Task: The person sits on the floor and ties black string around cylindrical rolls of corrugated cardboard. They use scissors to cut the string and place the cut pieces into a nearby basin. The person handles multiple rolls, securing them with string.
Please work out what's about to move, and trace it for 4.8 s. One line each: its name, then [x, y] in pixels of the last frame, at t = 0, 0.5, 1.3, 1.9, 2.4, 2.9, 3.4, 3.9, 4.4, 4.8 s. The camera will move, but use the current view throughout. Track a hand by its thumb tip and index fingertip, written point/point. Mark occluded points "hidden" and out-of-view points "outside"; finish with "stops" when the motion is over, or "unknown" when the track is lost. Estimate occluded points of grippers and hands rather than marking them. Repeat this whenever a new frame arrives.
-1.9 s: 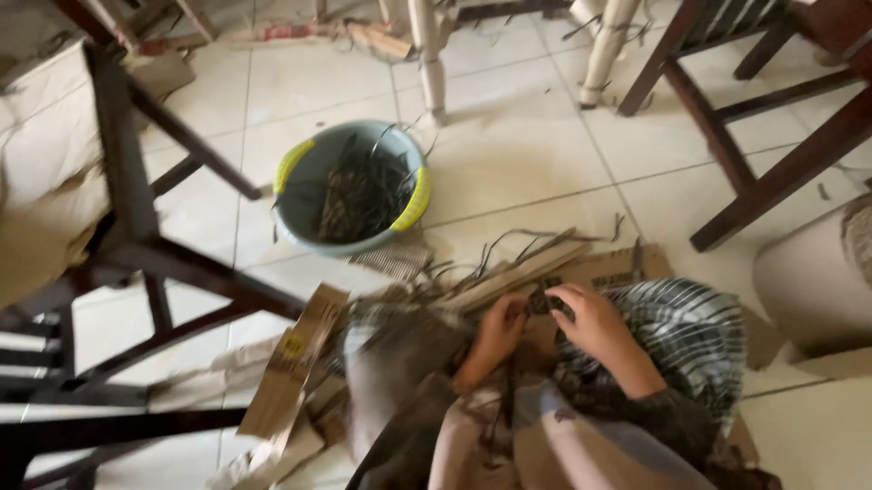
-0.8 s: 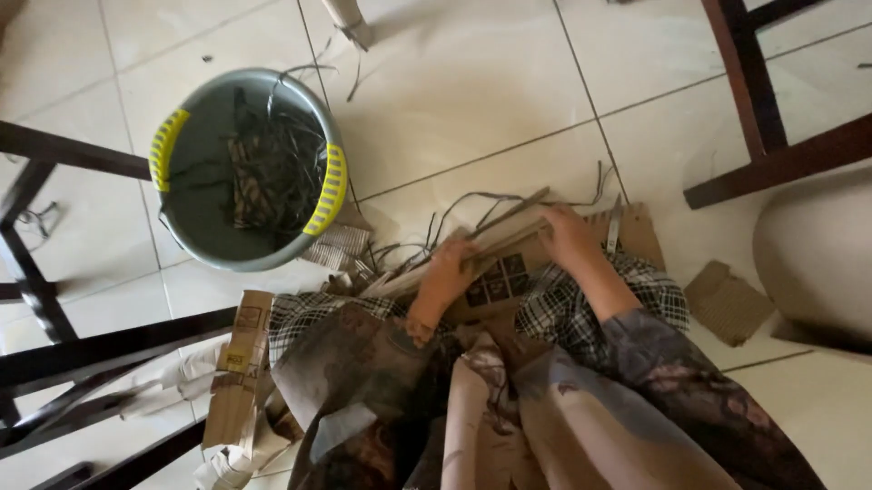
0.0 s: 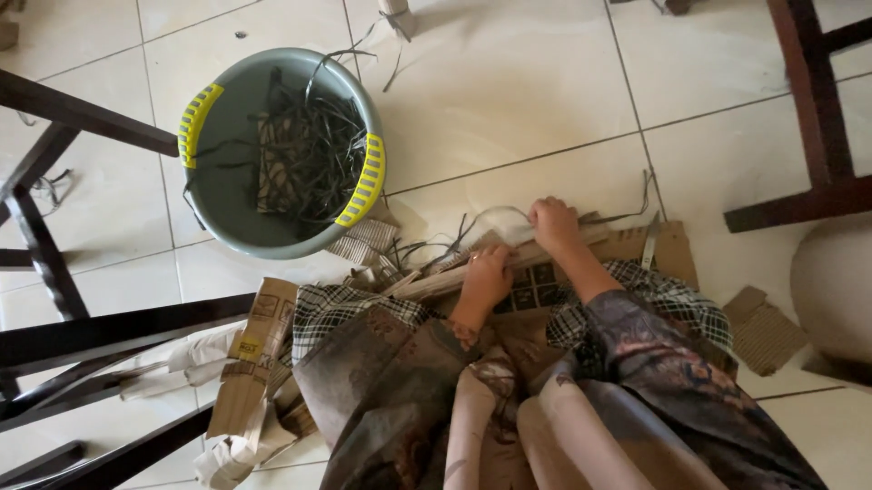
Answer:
scissors with red and black handles: [650, 245] [650, 245] [651, 232] [615, 206] [576, 208] [446, 296] [317, 359] [245, 230] [254, 230] [225, 216]
curled corrugated cardboard sheet: [497, 255] [418, 130] stops
long black string: [518, 211] [523, 167] [630, 195] [588, 181] [644, 114] [397, 243] [201, 330] [185, 271] [166, 202] [148, 139]
left hand: [514, 269]/[513, 255] [538, 259]/[541, 238] [546, 287]/[562, 282] [548, 298]/[563, 291] [495, 308]/[497, 282] [422, 365]/[396, 334] [326, 455]/[272, 420] [212, 333]/[182, 314] [265, 346]/[226, 328] [262, 351]/[219, 326]
right hand: [534, 218]/[535, 220] [537, 212]/[538, 198] [637, 223]/[646, 236] [611, 211]/[614, 207] [596, 163]/[578, 185] [430, 264]/[425, 298] [273, 343]/[299, 375] [207, 189]/[211, 223] [222, 188]/[225, 223] [187, 164]/[192, 210]

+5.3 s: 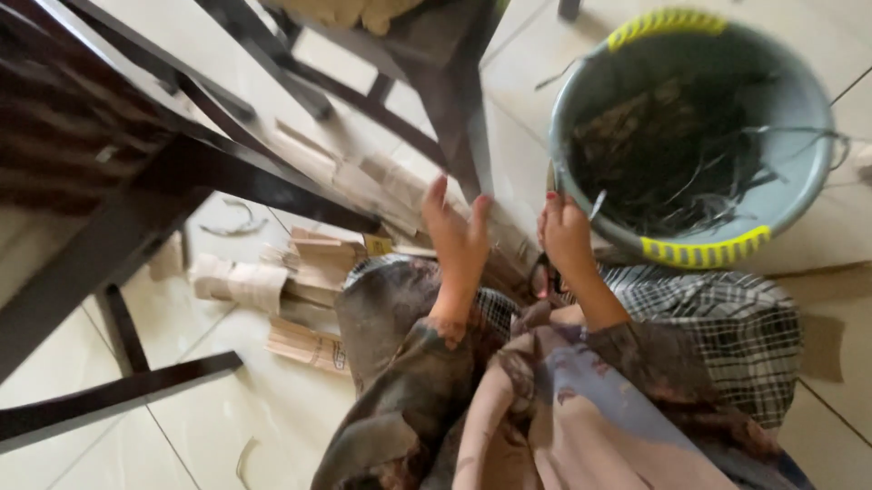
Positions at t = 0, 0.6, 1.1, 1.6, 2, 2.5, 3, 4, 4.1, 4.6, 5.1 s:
scissors with red and black handles: [549, 245] [543, 271] [578, 257] [578, 257] [578, 257] [578, 257] [578, 257] [591, 263] [597, 263] [617, 252] [617, 252]
curled corrugated cardboard sheet: [817, 286] [817, 286] [817, 286] [817, 286] [817, 286] [817, 286] [718, 287] [744, 246] [784, 235] [696, 196] [681, 226]
long black string: [593, 207] hidden hidden hidden hidden [697, 257] stops
dark wooden chair with cardboard-covered seat: [368, 41] [397, 42] [467, 29] [519, 29] [543, 39] [514, 47] stops
left hand: [485, 197]/[441, 179] [495, 186]/[460, 161] [566, 152]/[554, 126] [643, 178]/[660, 141] [656, 214]/[682, 154] [629, 321]/[635, 308] [602, 365]/[608, 354] [586, 284]/[614, 266] [592, 287]/[624, 265] [643, 248]/[661, 187] [636, 206]/[631, 193]
right hand: [552, 191]/[544, 219] [494, 193]/[517, 149] [565, 163]/[562, 153] [645, 180]/[653, 186] [665, 189]/[710, 164] [833, 319]/[839, 313] [690, 294]/[689, 283] [747, 260]/[743, 232] [793, 252]/[790, 218] [726, 213]/[710, 182] [646, 251]/[666, 228]

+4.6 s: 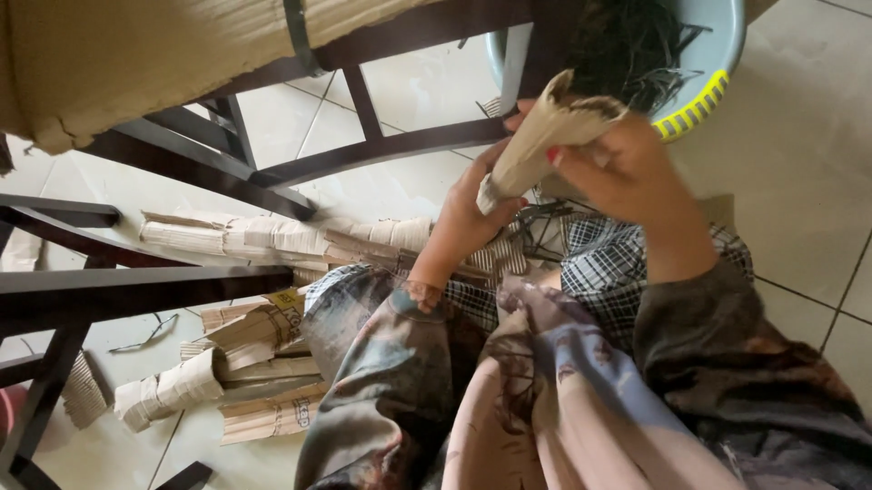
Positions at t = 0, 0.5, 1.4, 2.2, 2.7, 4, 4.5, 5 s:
curled corrugated cardboard sheet: [545, 136] [557, 159] [510, 102] [560, 106] [541, 90] [534, 93] stops
left hand: [520, 203]/[508, 142] [507, 164]/[498, 154] [474, 145]/[463, 142] [517, 153]/[508, 147] [492, 141]/[486, 135] [530, 189]/[508, 194] [556, 210]/[563, 209] [562, 212]/[572, 214]
right hand: [548, 152]/[523, 128] [533, 202]/[543, 173] [530, 218]/[532, 219] [531, 176]/[541, 123] [535, 155]/[557, 117] [629, 93]/[630, 82] [599, 132]/[620, 162] [569, 143]/[570, 152]

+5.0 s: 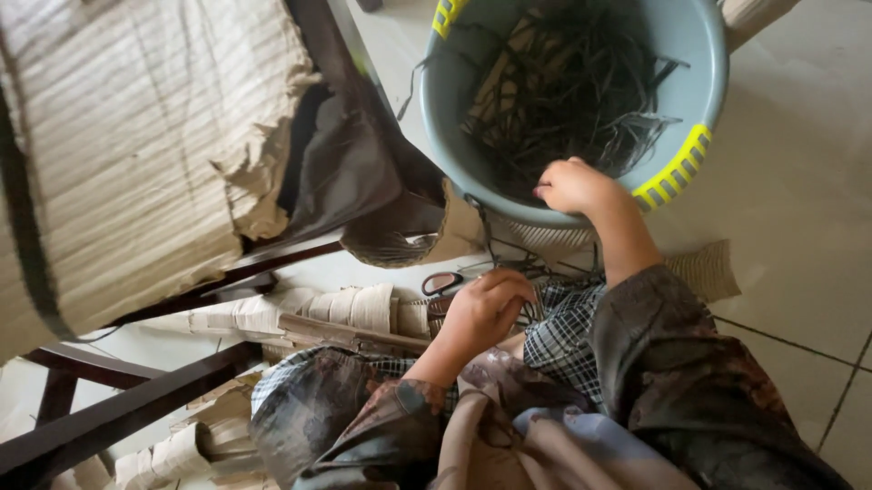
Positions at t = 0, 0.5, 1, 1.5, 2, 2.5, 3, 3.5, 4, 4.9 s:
black string: [579, 157] [565, 139] [506, 304] [660, 148] [428, 151] [377, 186] [449, 254] [454, 256] [448, 242] [463, 242]
left hand: [523, 294]/[533, 298] [523, 297]/[534, 295] [493, 296]/[513, 298] [379, 285]/[397, 265] [381, 207]/[332, 164] [313, 224]/[320, 211] [446, 280]/[460, 280] [407, 255]/[427, 253] [421, 248]/[434, 251] [448, 243]/[464, 234]
right hand: [541, 190]/[545, 195] [598, 165]/[590, 151] [520, 300]/[518, 289] [693, 194]/[702, 186] [520, 125]/[503, 135] [511, 179]/[496, 168] [475, 244]/[457, 235] [486, 244]/[461, 243] [484, 231]/[477, 232] [469, 250]/[469, 233]

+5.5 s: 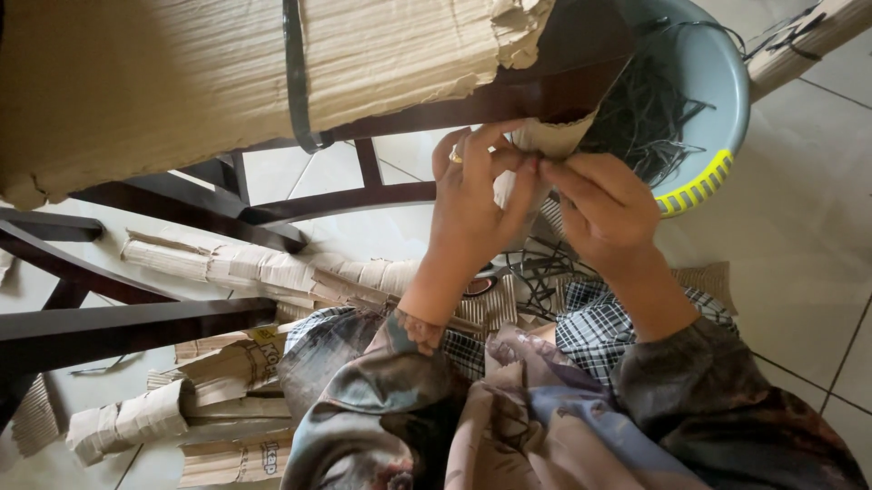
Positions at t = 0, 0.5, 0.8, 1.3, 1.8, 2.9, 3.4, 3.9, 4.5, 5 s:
black string: [537, 158] [542, 163] [537, 162] [530, 156] [519, 171] [538, 162] [526, 148] [533, 151] stops
left hand: [532, 162]/[520, 133] [526, 170]/[530, 175] [527, 169]/[529, 183] [527, 159]/[531, 162] [490, 155]/[505, 158] [532, 157]/[551, 150] [528, 175]/[508, 137] [525, 157]/[513, 139] [527, 155]/[514, 124] [497, 206]/[485, 186]
right hand: [557, 171]/[541, 166] [567, 162]/[556, 170] [550, 165]/[543, 172] [544, 171]/[543, 157] [528, 168]/[529, 173] [545, 163]/[556, 143] [550, 157]/[538, 154] [562, 155]/[550, 157] [548, 155]/[549, 153] [571, 219]/[579, 204]

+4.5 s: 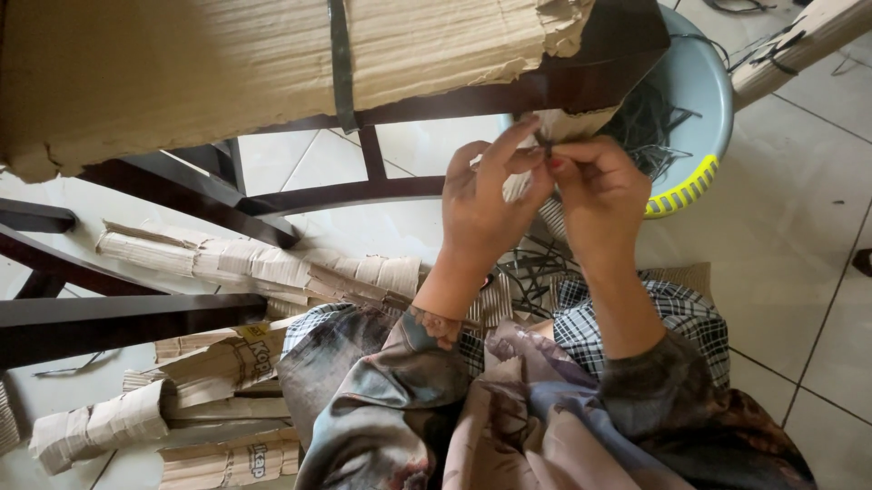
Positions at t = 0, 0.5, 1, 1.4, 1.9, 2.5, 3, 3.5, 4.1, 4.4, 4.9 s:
long black string: [537, 269] [537, 269] [530, 255] [542, 273] [564, 243] [722, 155] [490, 142] [501, 160] [538, 210] [546, 222] [533, 211]
left hand: [538, 152]/[531, 120] [504, 202]/[492, 182] [497, 279]/[493, 262] [529, 279]/[531, 271] [507, 234]/[511, 237] [465, 207]/[468, 214] [469, 166]/[445, 121] [453, 194]/[456, 186] [513, 231]/[511, 230] [530, 223]/[544, 209] [525, 203]/[523, 188]
right hand: [554, 153]/[556, 151] [570, 219]/[578, 204] [515, 284]/[526, 285] [556, 268]/[542, 273] [607, 248]/[604, 243] [763, 169]/[768, 165] [581, 131]/[578, 124] [553, 164]/[554, 160] [536, 206]/[539, 203] [521, 236]/[524, 232] [537, 209]/[528, 201]

